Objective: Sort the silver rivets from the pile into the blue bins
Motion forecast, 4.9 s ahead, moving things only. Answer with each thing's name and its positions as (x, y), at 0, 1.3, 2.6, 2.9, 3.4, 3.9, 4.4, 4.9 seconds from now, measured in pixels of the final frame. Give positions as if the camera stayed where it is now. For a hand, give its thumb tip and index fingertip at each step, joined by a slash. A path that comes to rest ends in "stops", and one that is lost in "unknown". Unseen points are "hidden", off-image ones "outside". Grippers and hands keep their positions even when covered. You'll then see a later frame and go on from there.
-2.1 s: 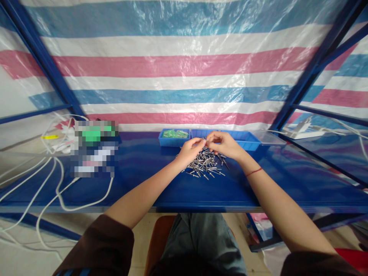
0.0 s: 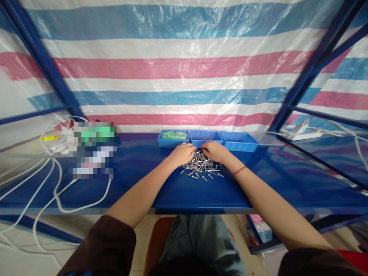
silver rivet: hidden (206, 152) (201, 141) (212, 130) hidden hidden hidden hidden
left hand: (194, 151)/(197, 150) (196, 153)/(200, 153) (200, 144)/(200, 145) (195, 139)/(197, 137) (186, 149)/(192, 148) (191, 151)/(192, 153) (192, 152)/(193, 154) (194, 154)/(194, 156)
right hand: (203, 150)/(200, 151) (208, 153)/(206, 156) (203, 142)/(201, 143) (214, 131)/(211, 133) (205, 143)/(201, 143) (195, 152)/(194, 154) (198, 152)/(195, 154) (203, 150)/(197, 153)

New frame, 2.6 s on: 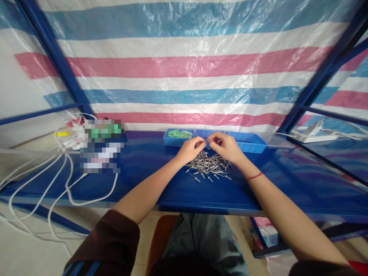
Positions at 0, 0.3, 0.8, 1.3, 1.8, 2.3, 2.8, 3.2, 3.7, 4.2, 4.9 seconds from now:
silver rivet: (207, 140) (219, 129) hidden hidden hidden hidden hidden hidden hidden hidden hidden
silver rivet: hidden hidden hidden hidden hidden hidden hidden (203, 151) (202, 149) (205, 140) (206, 138)
left hand: (206, 144)/(206, 144) (201, 139)/(203, 136) (192, 148)/(197, 148) (196, 150)/(197, 152) (198, 151)/(198, 154) (199, 153)/(199, 156) (197, 151)/(199, 154) (199, 152)/(201, 153) (199, 148)/(199, 151) (205, 143)/(206, 146) (205, 139)/(203, 141)
right hand: (209, 142)/(207, 143) (220, 131)/(218, 132) (211, 143)/(207, 143) (200, 151)/(199, 154) (203, 152)/(200, 154) (208, 149)/(202, 152) (207, 152)/(205, 156) (205, 152)/(203, 157) (204, 150)/(201, 152) (204, 139)/(206, 140) (206, 139)/(206, 144)

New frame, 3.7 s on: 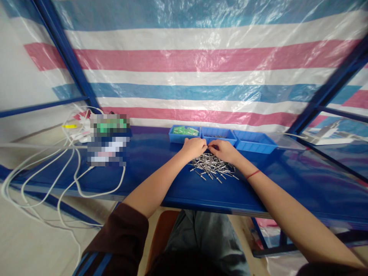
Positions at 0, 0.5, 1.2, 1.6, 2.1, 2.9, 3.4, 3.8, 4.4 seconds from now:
silver rivet: (208, 146) (212, 138) (213, 136) (220, 130) hidden hidden hidden hidden hidden
silver rivet: hidden hidden hidden hidden hidden hidden hidden (208, 155) (210, 139)
left hand: (205, 146)/(205, 149) (212, 140)/(212, 144) (212, 137)/(210, 139) (207, 136)/(209, 139) (205, 149)/(208, 151) (205, 157)/(206, 158) (204, 157)/(205, 158) (205, 157)/(205, 157) (213, 144)/(211, 147)
right hand: (210, 148)/(207, 150) (212, 136)/(213, 138) (214, 137)/(213, 142) (219, 132)/(220, 137) (219, 149)/(215, 153) (213, 157)/(208, 160) (211, 157)/(209, 159) (212, 154)/(210, 157) (211, 138)/(208, 139)

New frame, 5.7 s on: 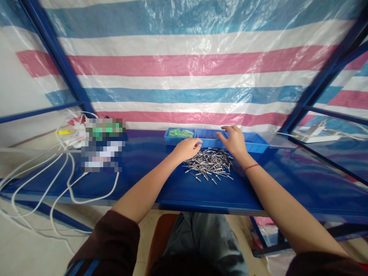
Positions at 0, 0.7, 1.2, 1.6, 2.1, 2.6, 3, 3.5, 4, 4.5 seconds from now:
silver rivet: hidden hidden hidden hidden hidden hidden (195, 156) (204, 140) stops
left hand: (200, 145)/(203, 143) (195, 145)/(201, 141) (195, 147)/(201, 144) (196, 148)/(200, 147) (196, 148)/(200, 148) (195, 148)/(199, 149) (199, 145)/(198, 149) (200, 139)/(202, 145) stops
right hand: (219, 131)/(219, 130) (198, 160)/(193, 163) (198, 158)/(197, 162) (198, 158)/(196, 163) (196, 158)/(196, 162) (202, 156)/(196, 160) (199, 158)/(197, 161) (204, 140)/(205, 141) (203, 137)/(205, 138) (205, 136)/(205, 137)

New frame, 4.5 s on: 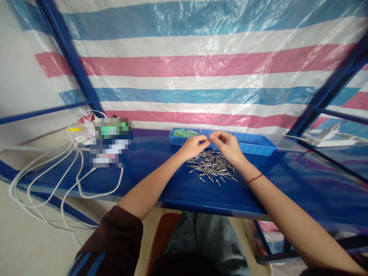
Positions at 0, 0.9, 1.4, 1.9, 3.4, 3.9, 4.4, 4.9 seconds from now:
silver rivet: hidden hidden hidden (208, 157) (217, 136) hidden hidden hidden
left hand: (210, 142)/(209, 145) (205, 151)/(208, 152) (201, 152)/(206, 156) (203, 154)/(207, 156) (205, 143)/(207, 141) (206, 146)/(209, 146) (206, 148)/(208, 149) (205, 149)/(208, 150)
right hand: (210, 137)/(210, 138) (222, 148)/(219, 150) (212, 160)/(210, 164) (211, 158)/(210, 161) (218, 140)/(214, 138) (210, 155)/(210, 160) stops

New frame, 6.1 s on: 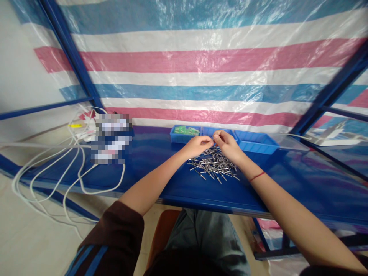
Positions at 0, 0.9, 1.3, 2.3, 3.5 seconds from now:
silver rivet: (213, 139) (219, 128) hidden hidden hidden
left hand: (214, 143)/(214, 146) (206, 129)/(206, 130) (209, 147)/(209, 148) (209, 153)/(211, 155) (210, 155)/(211, 155)
right hand: (212, 134)/(213, 139) (220, 129)/(218, 132) (221, 139)/(219, 142) (214, 153)/(213, 155) (213, 153)/(213, 155)

